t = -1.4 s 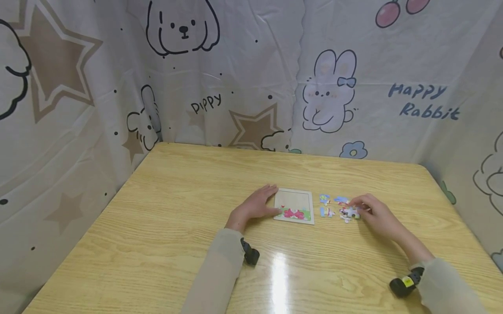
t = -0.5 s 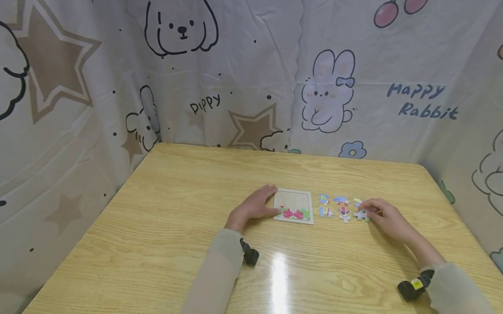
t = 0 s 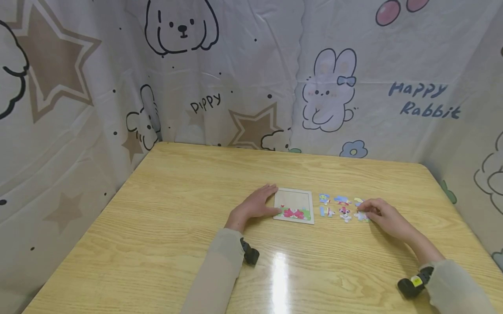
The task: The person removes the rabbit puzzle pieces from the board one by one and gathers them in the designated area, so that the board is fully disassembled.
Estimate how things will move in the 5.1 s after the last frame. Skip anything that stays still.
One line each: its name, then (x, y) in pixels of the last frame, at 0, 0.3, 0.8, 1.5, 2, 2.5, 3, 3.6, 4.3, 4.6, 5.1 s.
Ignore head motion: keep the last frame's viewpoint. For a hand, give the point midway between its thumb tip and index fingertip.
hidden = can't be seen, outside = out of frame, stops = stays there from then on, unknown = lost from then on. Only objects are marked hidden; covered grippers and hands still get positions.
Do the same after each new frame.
green puzzle corner piece with red spots: (282, 213) (282, 213) (282, 213) (282, 213) (282, 211) (282, 210) (280, 210) (296, 212) (318, 220) (324, 224) (328, 226)
right hand: (358, 210) (357, 210) (340, 205) (299, 204) (282, 208) (282, 208) (281, 206) (296, 206) (318, 214) (324, 217) (328, 220)

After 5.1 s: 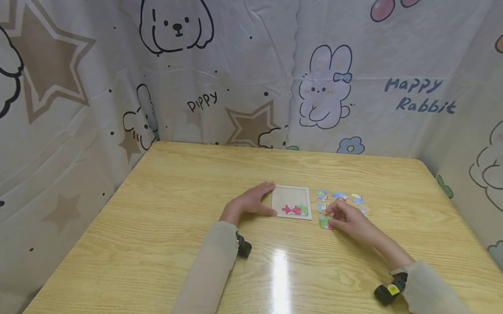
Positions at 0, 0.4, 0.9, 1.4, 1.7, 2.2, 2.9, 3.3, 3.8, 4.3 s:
red and pink puzzle piece: (292, 209) (292, 209) (292, 209) (292, 209) (289, 209) (289, 209) (293, 209) (309, 212) (324, 215) (333, 220)
right hand: (325, 216) (325, 218) (312, 213) (293, 206) (290, 207) (290, 207) (295, 205) (310, 208) (324, 212) (334, 215)

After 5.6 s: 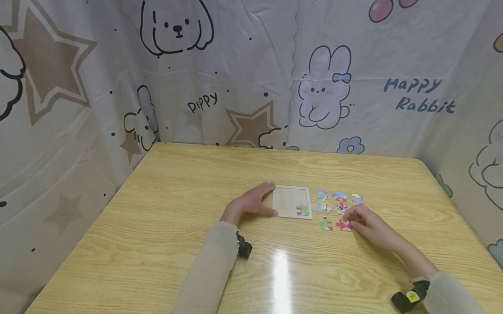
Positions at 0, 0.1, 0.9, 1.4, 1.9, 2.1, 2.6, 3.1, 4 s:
green puzzle corner piece with pink edge: (303, 210) (303, 210) (303, 210) (302, 210) (300, 209) (301, 209) (309, 211) (320, 214) (343, 218)
right hand: (343, 218) (342, 218) (309, 209) (299, 208) (300, 204) (301, 203) (309, 205) (320, 208) (343, 213)

